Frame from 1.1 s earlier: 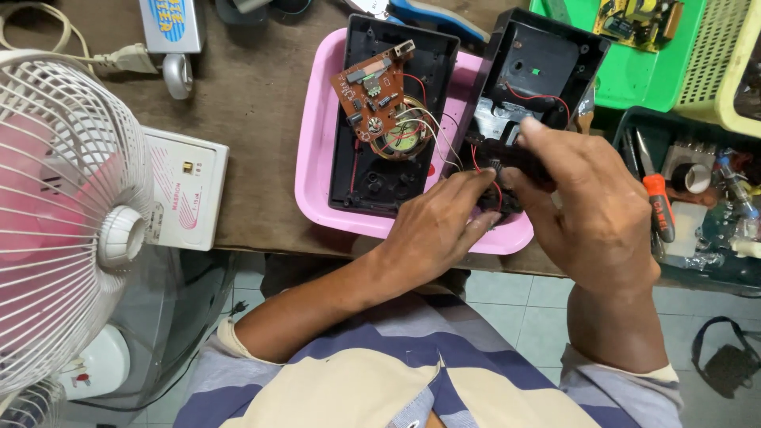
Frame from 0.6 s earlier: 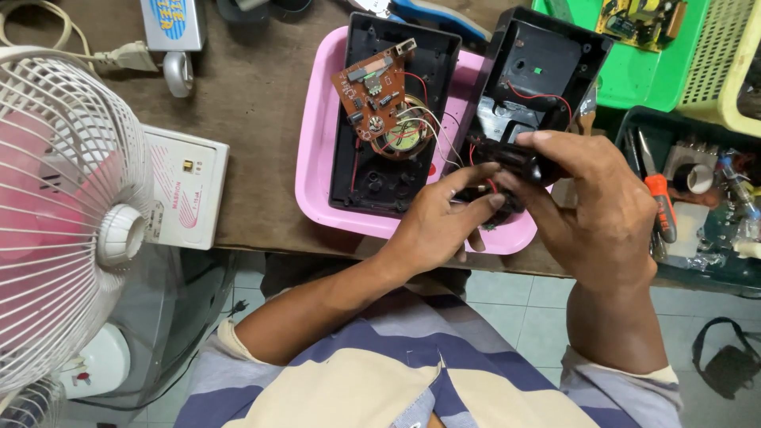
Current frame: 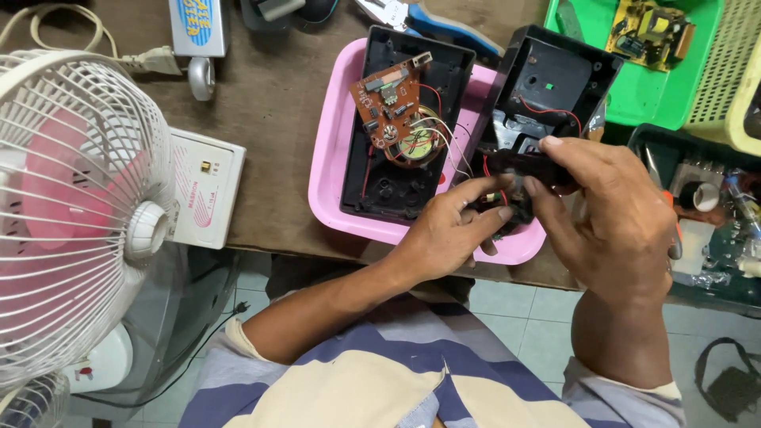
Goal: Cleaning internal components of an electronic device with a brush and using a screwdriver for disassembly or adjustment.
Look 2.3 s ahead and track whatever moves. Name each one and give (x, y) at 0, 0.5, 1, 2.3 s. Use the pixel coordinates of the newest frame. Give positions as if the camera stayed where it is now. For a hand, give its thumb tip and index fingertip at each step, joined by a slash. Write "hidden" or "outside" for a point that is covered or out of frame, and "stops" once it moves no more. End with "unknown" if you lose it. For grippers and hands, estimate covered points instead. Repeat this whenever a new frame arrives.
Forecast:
black-handled screwdriver: (529, 166) (527, 170) (532, 179) (535, 182)
right hand: (532, 177)/(552, 145) (540, 184)/(538, 157) (532, 191)/(537, 166) (538, 195)/(542, 176)

